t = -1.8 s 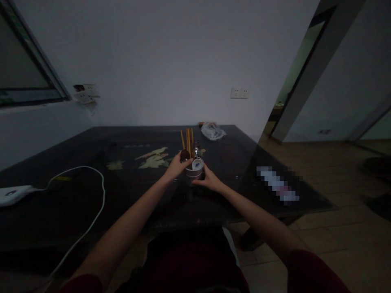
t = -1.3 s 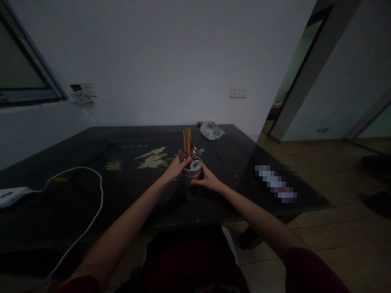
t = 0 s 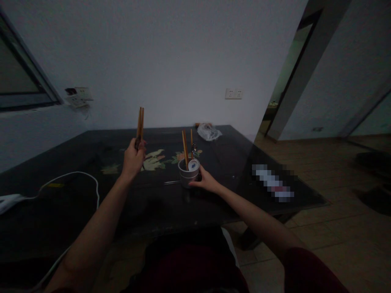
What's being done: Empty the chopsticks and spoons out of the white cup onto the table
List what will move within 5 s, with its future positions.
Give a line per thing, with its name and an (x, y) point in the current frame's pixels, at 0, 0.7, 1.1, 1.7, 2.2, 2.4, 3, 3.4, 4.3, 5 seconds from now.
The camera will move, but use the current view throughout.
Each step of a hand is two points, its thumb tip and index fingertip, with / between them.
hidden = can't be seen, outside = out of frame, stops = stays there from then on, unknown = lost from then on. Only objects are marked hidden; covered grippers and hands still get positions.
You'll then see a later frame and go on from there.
bunch of wooden chopsticks with metal spoon: (139, 138) (134, 164) (135, 164) (133, 166) (134, 168) (133, 168) hidden hidden (132, 179) (132, 179)
left hand: (145, 144)/(144, 146) (143, 164)/(141, 164) (141, 167)/(141, 163) (140, 169)/(139, 165) (148, 168)/(143, 165) (147, 169)/(142, 167) (149, 169)/(145, 167) (152, 164)/(151, 163) (194, 166)/(195, 156) (195, 164)/(196, 159)

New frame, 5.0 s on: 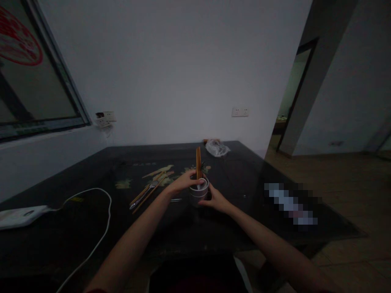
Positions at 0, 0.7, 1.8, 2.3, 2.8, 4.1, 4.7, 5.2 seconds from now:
bunch of chopsticks with white ceramic spoon: (200, 175) (198, 174) (158, 154) (124, 169) hidden (146, 182) (146, 182) (152, 183)
left hand: (204, 182)/(205, 177) (202, 181)/(203, 181) (160, 150)/(164, 154) (127, 166)/(131, 167) unknown

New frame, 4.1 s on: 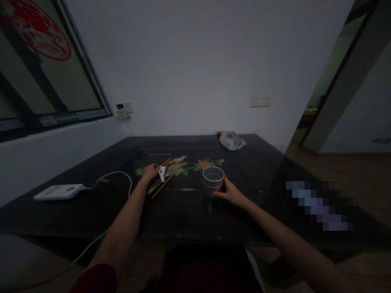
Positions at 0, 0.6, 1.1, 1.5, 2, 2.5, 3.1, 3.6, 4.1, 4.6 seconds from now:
white cup: (213, 181) (213, 181) (213, 181) (213, 181) (214, 181) (213, 181) (212, 181) (185, 156) (147, 162) (151, 165)
left hand: (159, 167)/(158, 167) (162, 176)/(157, 173) (166, 177)/(163, 174) (166, 177)/(164, 172) (168, 175)/(164, 175) (194, 174)/(194, 170) (214, 195)/(210, 175) (189, 167)/(182, 154) (152, 168)/(141, 161) (156, 171)/(146, 163)
right hand: (213, 194)/(214, 173) (213, 194)/(215, 173) (213, 194)/(214, 173) (213, 194)/(214, 173) (213, 194)/(214, 173) (213, 196)/(214, 172) (213, 198)/(214, 173) (217, 187)/(218, 188) (220, 182)/(219, 186) (220, 184)/(218, 184)

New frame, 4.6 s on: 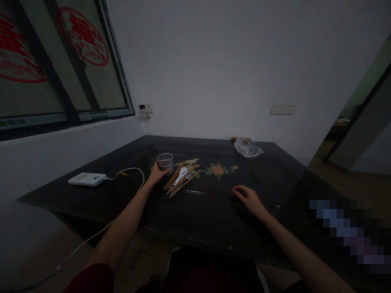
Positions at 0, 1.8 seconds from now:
left hand: (170, 170)/(161, 161) (169, 167)/(156, 155)

